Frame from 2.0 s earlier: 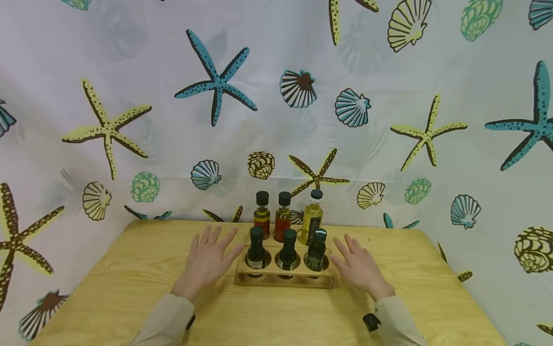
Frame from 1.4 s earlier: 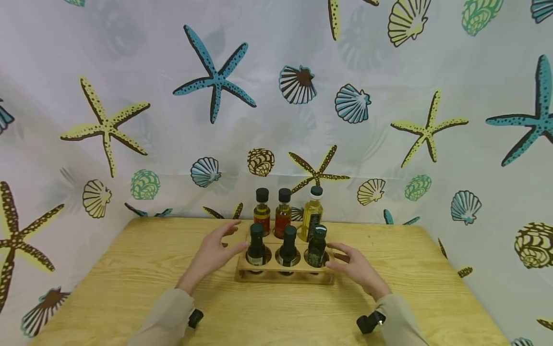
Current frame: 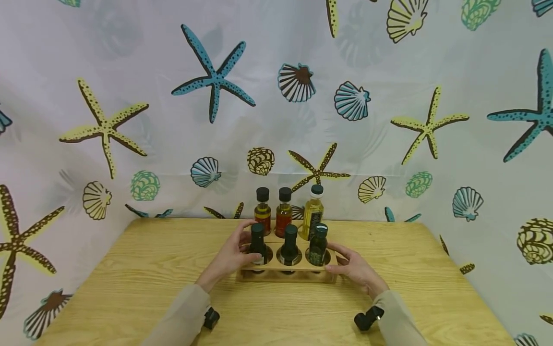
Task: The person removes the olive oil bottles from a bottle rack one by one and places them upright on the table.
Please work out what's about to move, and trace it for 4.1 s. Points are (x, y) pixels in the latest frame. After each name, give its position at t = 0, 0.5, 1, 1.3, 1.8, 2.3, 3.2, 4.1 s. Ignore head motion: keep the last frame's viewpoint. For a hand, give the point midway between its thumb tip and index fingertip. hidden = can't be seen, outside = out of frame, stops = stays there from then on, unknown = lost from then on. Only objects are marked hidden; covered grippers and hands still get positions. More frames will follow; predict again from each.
dark oil bottle with white label: (257, 248) (257, 248) (257, 248) (257, 248) (257, 248) (257, 245) (250, 232) (229, 227)
left hand: (248, 231) (249, 238) (250, 239) (250, 239) (251, 241) (250, 238) (243, 222) (221, 215)

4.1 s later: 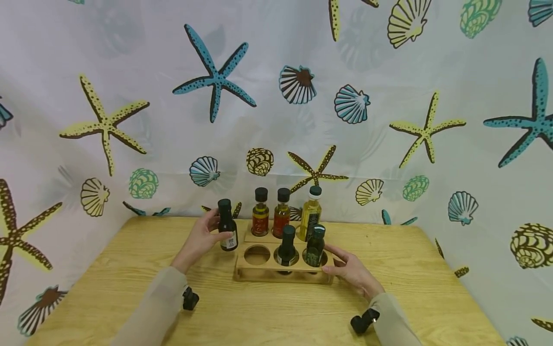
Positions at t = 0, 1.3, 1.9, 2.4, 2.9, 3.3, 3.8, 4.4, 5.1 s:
dark oil bottle with white label: (227, 227) (220, 221) stops
left hand: (220, 214) (211, 211) (212, 211) (210, 210) (210, 208) (207, 205) (209, 208) (224, 215) (244, 224)

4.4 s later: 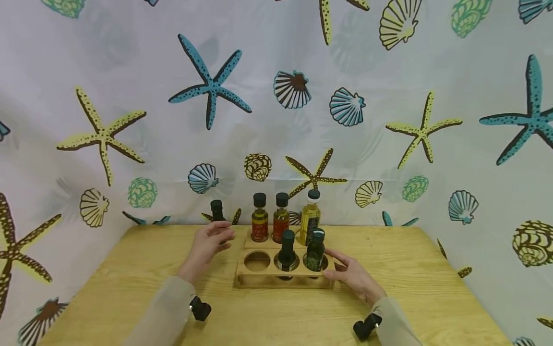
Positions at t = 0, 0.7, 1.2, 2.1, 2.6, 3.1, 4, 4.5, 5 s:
left hand: (223, 221) (243, 229) (255, 233) (271, 238) (272, 238) (275, 242) (275, 244) (274, 239) (272, 230)

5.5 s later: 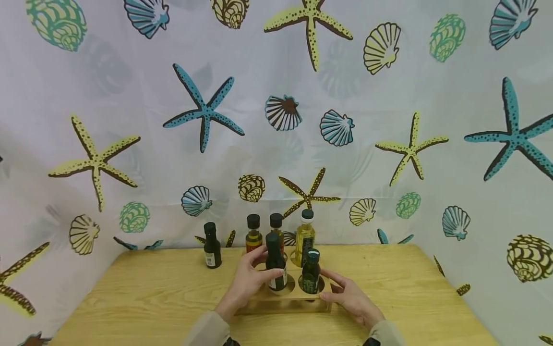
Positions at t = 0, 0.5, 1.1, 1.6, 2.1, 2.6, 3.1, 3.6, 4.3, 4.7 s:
dark oil bottle with white label: (276, 264) (265, 263) (250, 262) (240, 258) (227, 259) (213, 257) (202, 258) (197, 259) (191, 257) (189, 253)
left hand: (265, 247) (254, 249) (239, 247) (233, 246) (221, 246) (208, 244) (197, 245) (194, 246) (190, 245) (186, 242)

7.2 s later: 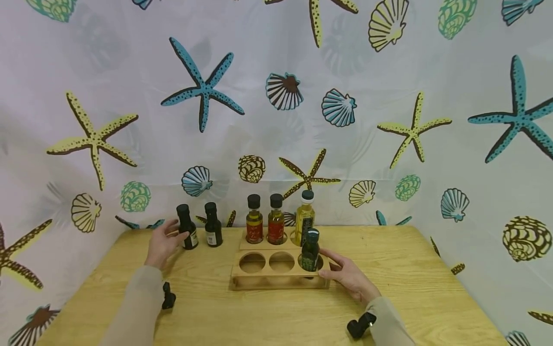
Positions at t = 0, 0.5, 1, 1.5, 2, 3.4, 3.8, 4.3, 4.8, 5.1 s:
left hand: (178, 219) (178, 222) (183, 226) (196, 231) (212, 232) (247, 231) (258, 231) (267, 234) (275, 236) (280, 237)

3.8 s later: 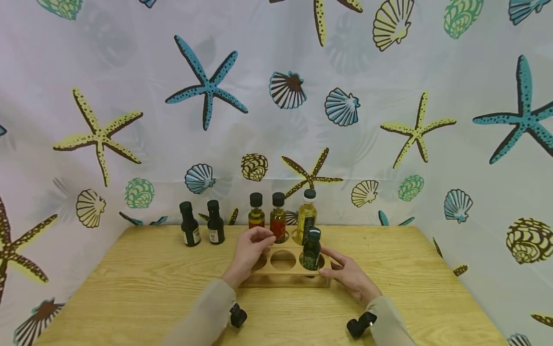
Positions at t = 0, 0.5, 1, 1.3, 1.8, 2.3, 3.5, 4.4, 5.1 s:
left hand: (260, 229) (269, 232) (277, 234) (282, 236) (289, 235) (295, 235) stops

